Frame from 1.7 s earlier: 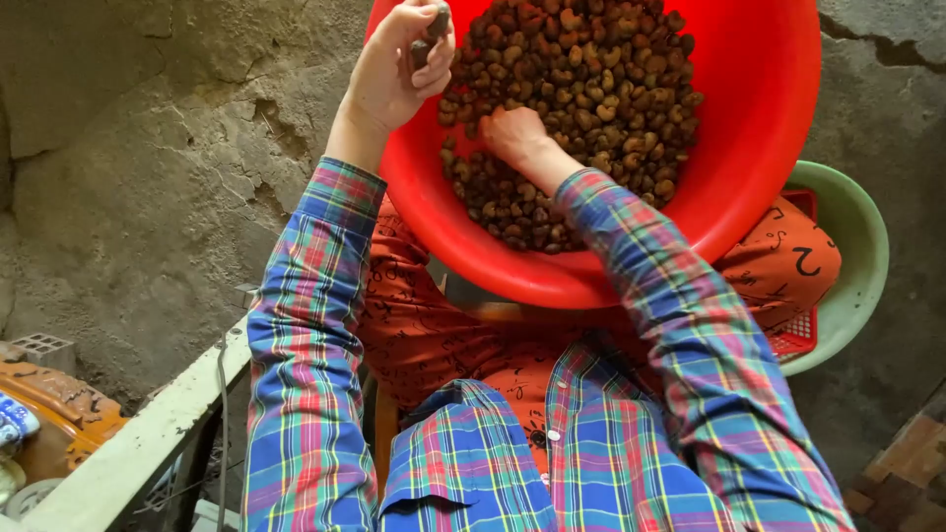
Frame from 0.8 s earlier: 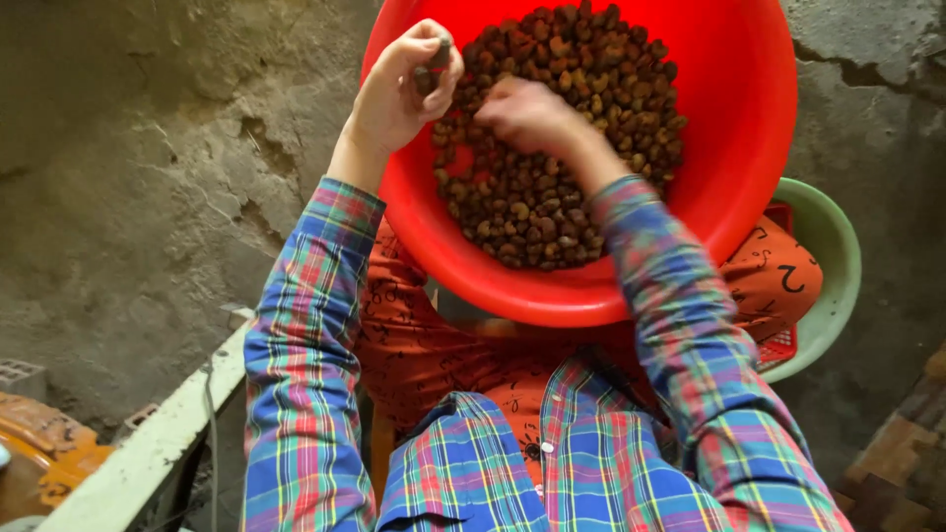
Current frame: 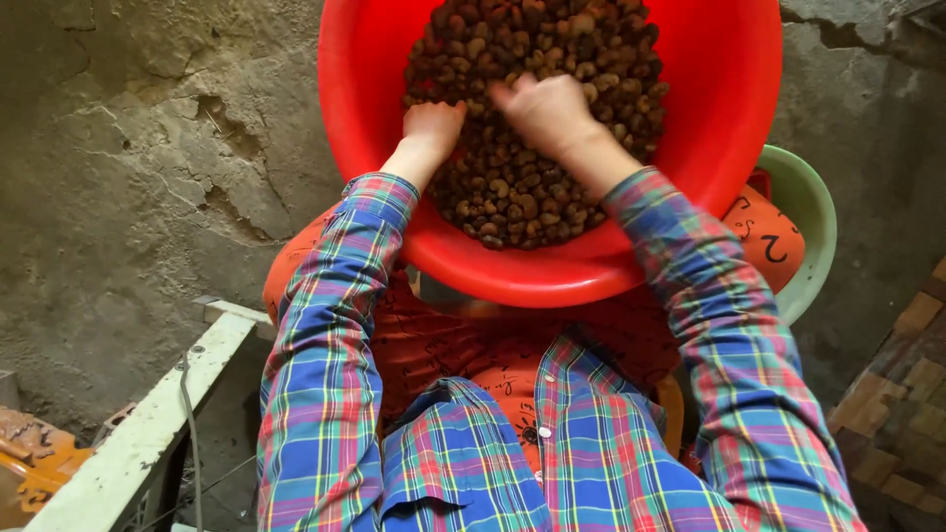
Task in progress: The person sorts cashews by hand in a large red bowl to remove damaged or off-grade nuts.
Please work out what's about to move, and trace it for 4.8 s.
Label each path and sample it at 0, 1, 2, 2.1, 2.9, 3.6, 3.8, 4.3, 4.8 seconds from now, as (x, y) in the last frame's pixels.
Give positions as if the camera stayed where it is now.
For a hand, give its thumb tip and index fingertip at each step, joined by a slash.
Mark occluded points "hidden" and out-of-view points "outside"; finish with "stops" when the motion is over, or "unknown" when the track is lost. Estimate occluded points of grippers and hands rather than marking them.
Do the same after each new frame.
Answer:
handful of dark cashews: hidden (615, 120) (813, 324) (801, 321) hidden hidden hidden hidden hidden
small bunch of dark cashews: hidden hidden hidden hidden hidden (489, 50) (494, 48) (467, 69) (448, 69)
left hand: (449, 120)/(451, 114) (452, 13)/(532, 32) (711, 192)/(748, 160) (672, 151)/(700, 122) (489, 126)/(490, 122) (471, 51)/(484, 22) (474, 53)/(487, 20) (459, 39)/(470, 36) (462, 122)/(461, 122)
right hand: (523, 100)/(515, 91) (700, 91)/(611, 59) (868, 336)/(858, 305) (849, 333)/(836, 307) (509, 145)/(514, 134) (554, 150)/(561, 144) (571, 102)/(560, 104) (546, 164)/(557, 158) (687, 31)/(660, 51)

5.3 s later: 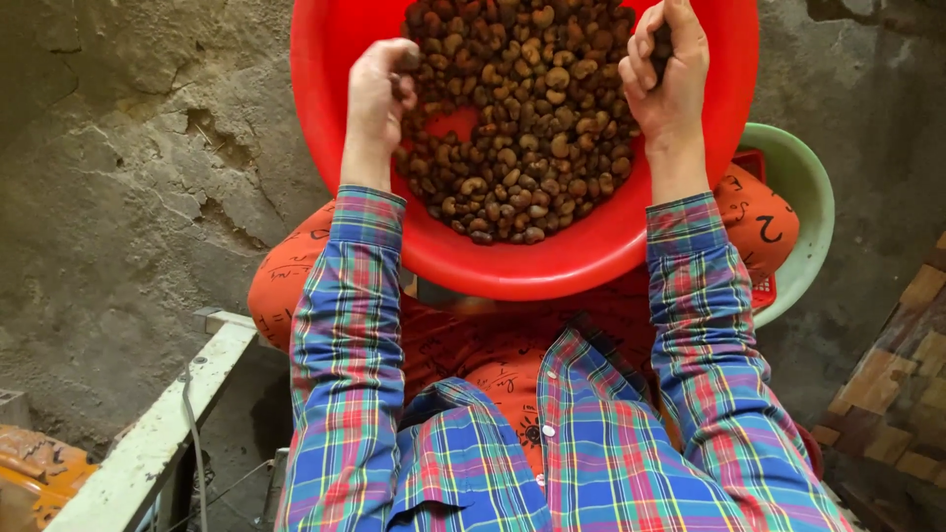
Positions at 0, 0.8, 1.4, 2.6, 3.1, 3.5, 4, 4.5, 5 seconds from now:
small bunch of dark cashews: (405, 65) (376, 50) (377, 47) (375, 56) (417, 56) hidden hidden hidden hidden
handful of dark cashews: (659, 49) (512, 68) hidden hidden (545, 69) (668, 193) (764, 289) hidden hidden
left hand: (403, 47)/(414, 49) (355, 30)/(371, 21) (357, 27)/(371, 17) (355, 36)/(369, 28) (390, 32)/(422, 16) (666, 163)/(690, 114) (498, 100)/(500, 75) (463, 82)/(465, 71) (446, 77)/(444, 60)
right hand: (673, 6)/(656, 28) (484, 44)/(471, 52) (469, 95)/(484, 85) (458, 108)/(465, 107) (591, 25)/(547, 11) (626, 150)/(606, 85) (797, 266)/(778, 265) (581, 69)/(566, 59) (508, 51)/(511, 39)

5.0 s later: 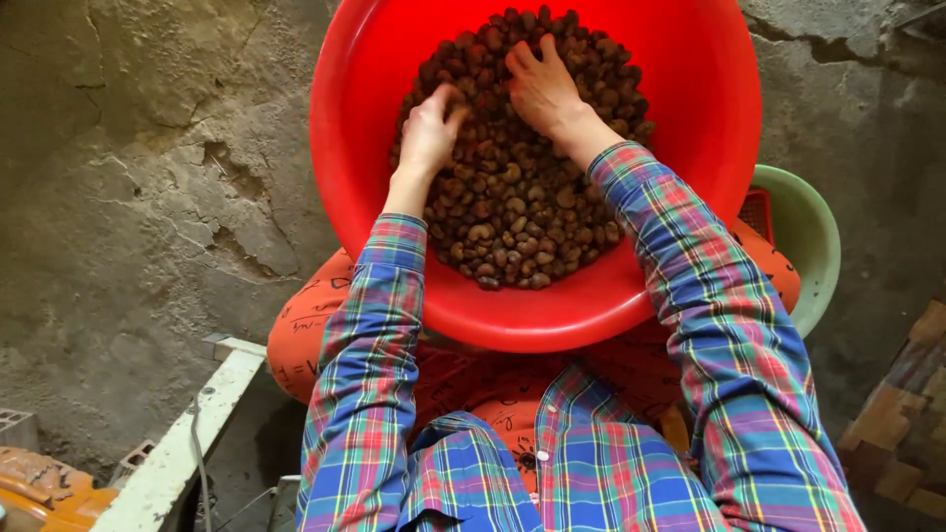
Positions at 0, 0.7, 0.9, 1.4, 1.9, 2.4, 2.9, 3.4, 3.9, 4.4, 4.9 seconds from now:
handful of dark cashews: hidden hidden hidden hidden hidden hidden hidden (573, 59) (552, 105) (596, 99) hidden
left hand: (460, 114)/(458, 97) (497, 132)/(497, 125) (469, 140)/(480, 129) (461, 119)/(462, 103) (506, 176)/(487, 130) (533, 291)/(517, 240) (455, 172)/(459, 162) (432, 117)/(430, 116) (538, 69)/(553, 50) (434, 79)/(441, 64) (442, 93)/(438, 90)
right hand: (518, 87)/(522, 76) (527, 70)/(534, 67) (518, 107)/(516, 98) (534, 80)/(532, 76) (510, 111)/(504, 109) (542, 40)/(535, 47) (502, 81)/(510, 71) (650, 2)/outside (596, 59)/(539, 63) (606, 52)/(593, 51) (495, 81)/(497, 69)

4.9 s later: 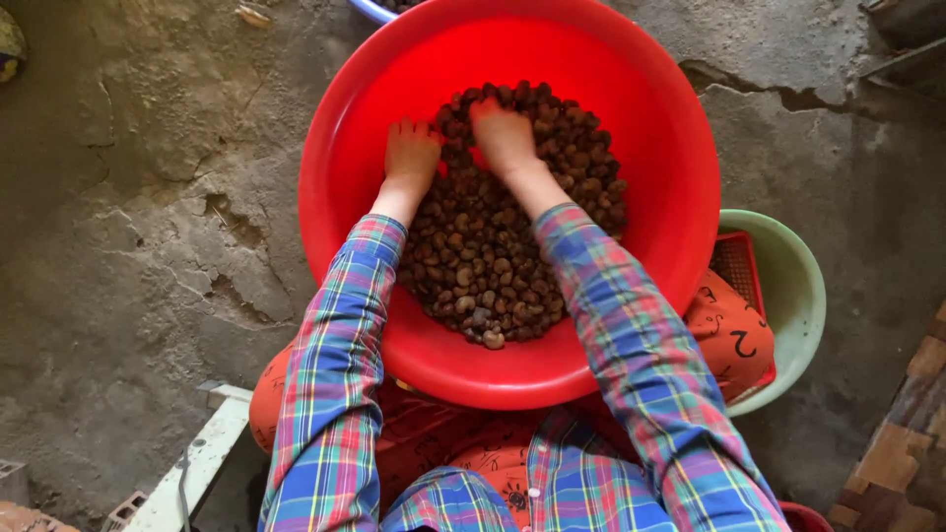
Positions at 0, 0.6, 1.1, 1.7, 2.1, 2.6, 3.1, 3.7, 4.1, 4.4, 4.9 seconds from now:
handful of dark cashews: hidden hidden hidden (565, 102) (549, 105) (531, 109) (515, 112) (603, 165) (672, 205) (743, 248) hidden
left hand: (432, 141)/(428, 138) (416, 104)/(423, 87) (454, 127)/(452, 120) (458, 131)/(464, 120) (465, 151)/(470, 132) (418, 119)/(432, 113) (390, 138)/(401, 128) (394, 125)/(394, 104) (474, 141)/(470, 147) (475, 196)/(475, 145) (425, 200)/(414, 163)
right hand: (482, 130)/(483, 119) (480, 135)/(475, 121) (483, 136)/(489, 135) (573, 68)/(552, 69) (513, 119)/(513, 111) (483, 107)/(484, 103) (503, 77)/(486, 85) (466, 114)/(470, 115) (520, 131)/(506, 127) (762, 229)/(754, 221) (817, 181)/(839, 164)

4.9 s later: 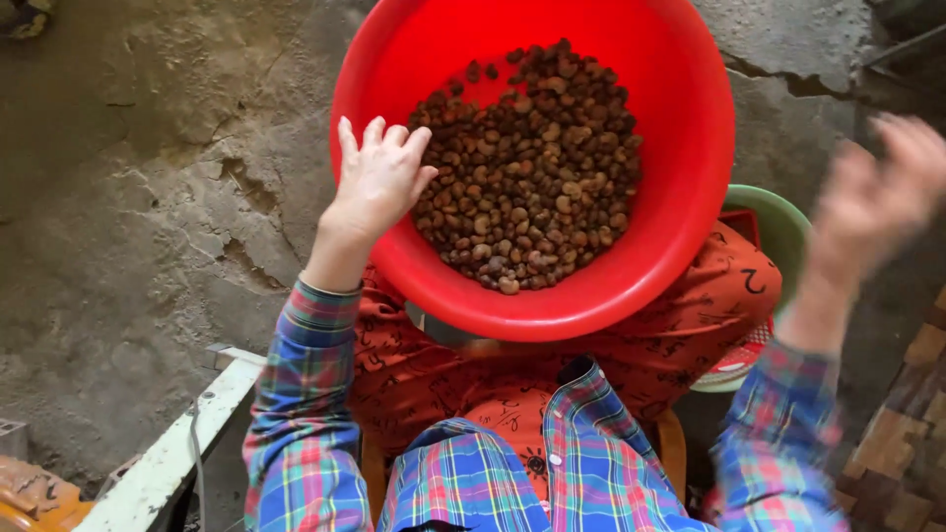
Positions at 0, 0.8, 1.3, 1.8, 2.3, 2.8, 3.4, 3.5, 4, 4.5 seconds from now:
left hand: (430, 171)/(420, 133) (402, 155)/(404, 145) (401, 157)/(410, 143) (413, 160)/(418, 152) (442, 164)/(440, 164) (390, 98)/(391, 90) (389, 109)/(386, 86) (390, 106)/(387, 88) (391, 104)/(391, 85) (392, 102)/(395, 85)
right hand: (827, 159)/(850, 140) (522, 29)/(512, 27) (480, 99)/(474, 92) (448, 136)/(450, 130) (466, 113)/(464, 110) (445, 131)/(430, 118) (473, 156)/(479, 158) (483, 117)/(483, 116) (455, 99)/(444, 100) (452, 150)/(450, 143)

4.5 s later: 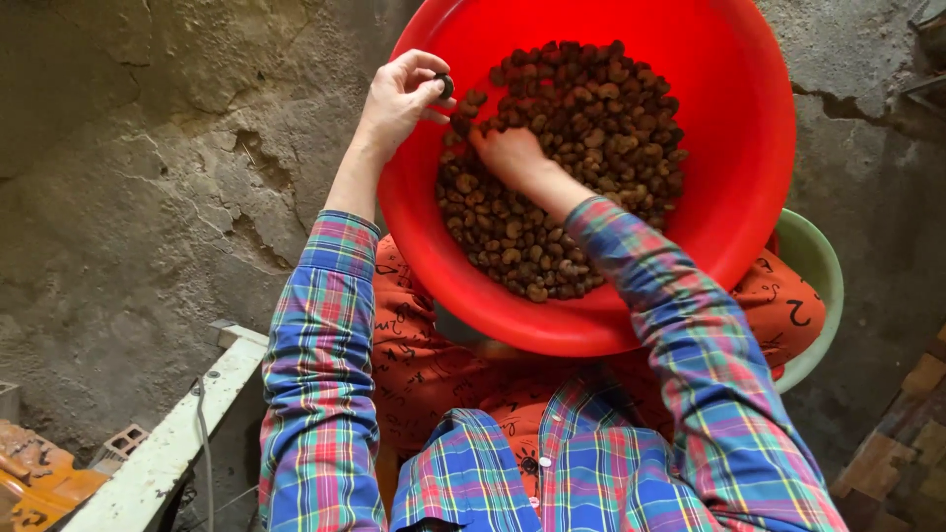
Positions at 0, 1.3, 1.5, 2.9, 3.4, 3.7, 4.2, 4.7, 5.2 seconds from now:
dark cashew nut: (443, 86) (518, 98) hidden hidden hidden hidden hidden hidden hidden
handful of dark cashews: hidden (591, 140) (593, 141) (581, 137) (579, 139) (570, 143) (562, 145) (595, 132) (593, 134)
left hand: (441, 88)/(446, 70) (509, 109)/(507, 79) (484, 137)/(487, 133) (483, 136)/(483, 125) (477, 146)/(486, 140) (485, 151)/(484, 147) (540, 111)/(540, 103) (452, 119)/(456, 112) (501, 111)/(511, 99)
right hand: (485, 141)/(483, 134) (588, 98)/(561, 108) (581, 102)/(568, 105) (581, 91)/(564, 109) (571, 97)/(560, 107) (565, 103)/(553, 116) (569, 92)/(545, 106) (595, 91)/(591, 100) (632, 78)/(572, 102)

